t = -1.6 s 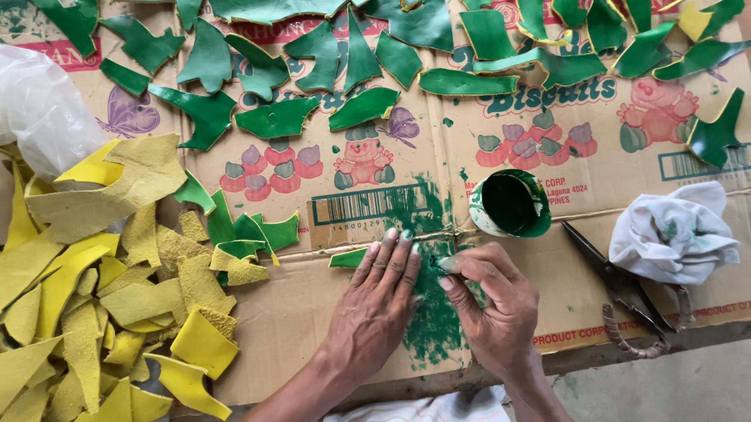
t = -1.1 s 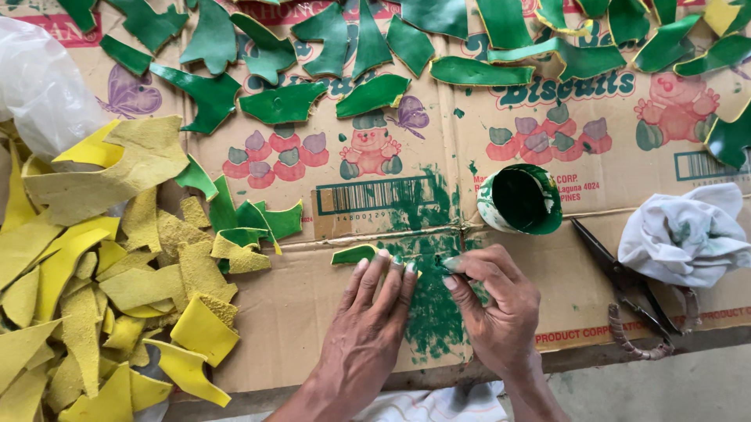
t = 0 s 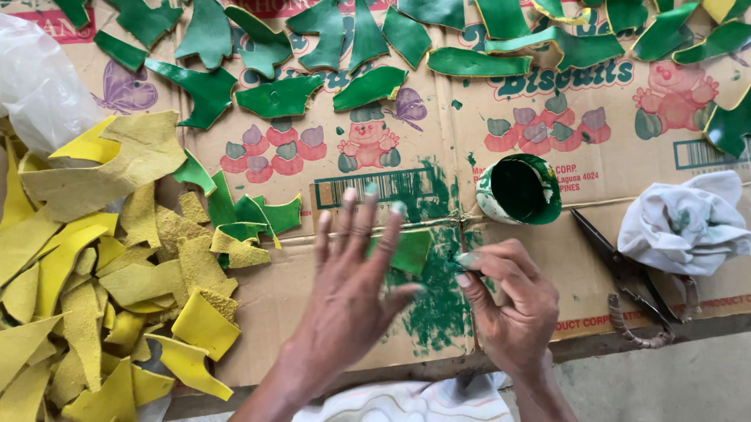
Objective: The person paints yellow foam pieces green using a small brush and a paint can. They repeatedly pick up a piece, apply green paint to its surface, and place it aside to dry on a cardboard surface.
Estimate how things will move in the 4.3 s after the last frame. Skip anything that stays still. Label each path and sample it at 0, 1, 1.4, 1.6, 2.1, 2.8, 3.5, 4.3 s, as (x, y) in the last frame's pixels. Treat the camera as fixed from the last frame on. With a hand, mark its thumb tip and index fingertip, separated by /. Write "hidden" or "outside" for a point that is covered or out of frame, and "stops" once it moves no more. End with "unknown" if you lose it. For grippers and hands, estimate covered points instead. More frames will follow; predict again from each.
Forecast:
tapered green foam piece: (404, 251) (411, 250) (390, 256) (368, 255) (365, 263) (412, 269) (420, 274) (422, 271)
small green paint sponge: (459, 263) (455, 268) (452, 265) (448, 264) (446, 265) (479, 273) (539, 207) (539, 194)
left hand: (417, 290)/(392, 209) (386, 258)/(397, 225) (392, 273)/(416, 249) (395, 285)/(411, 246) (382, 319)/(400, 275) (374, 264)/(405, 204) (380, 254)/(387, 223) (378, 247)/(379, 210)
right hand: (458, 274)/(466, 261) (458, 277)/(464, 267) (455, 276)/(462, 266) (450, 275)/(457, 265) (448, 276)/(453, 264) (481, 283)/(485, 272) (554, 219)/(556, 202) (552, 203)/(548, 183)

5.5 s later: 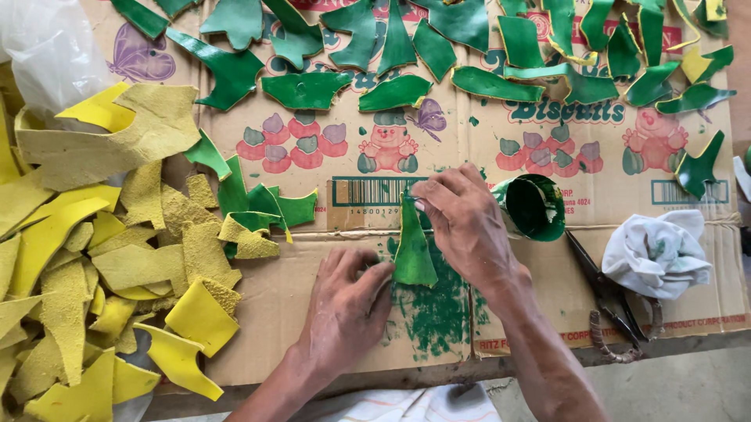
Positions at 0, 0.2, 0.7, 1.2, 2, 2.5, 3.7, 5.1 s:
small green paint sponge: (411, 198) (405, 199) (415, 246) (423, 273) (413, 210) (440, 290) hidden (411, 211)
left hand: (385, 291)/(391, 266) (390, 294)/(395, 275) (395, 291)/(401, 277) (397, 194)/(401, 185) (396, 200)/(402, 192) (393, 198)/(400, 193) (394, 199)/(399, 193) (396, 208)/(400, 200)
right hand: (420, 201)/(415, 190) (412, 202)/(408, 189) (433, 249)/(415, 235) (449, 285)/(426, 265) (426, 213)/(416, 204) (451, 299)/(445, 290) (423, 279)/(408, 267) (423, 214)/(416, 206)

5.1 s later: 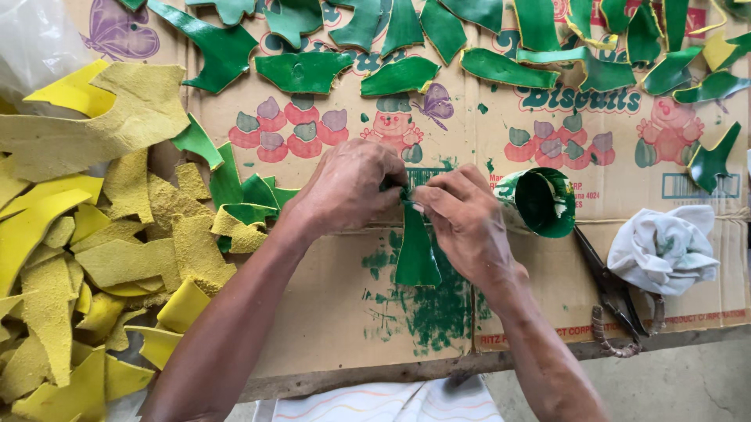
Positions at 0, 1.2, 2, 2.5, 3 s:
small green paint sponge: (411, 198) hidden hidden (405, 204) (437, 268)
right hand: (423, 202)/(416, 193) (453, 292)/(437, 280) (439, 304)/(420, 296) (420, 215)/(413, 203) (446, 275)/(441, 270)

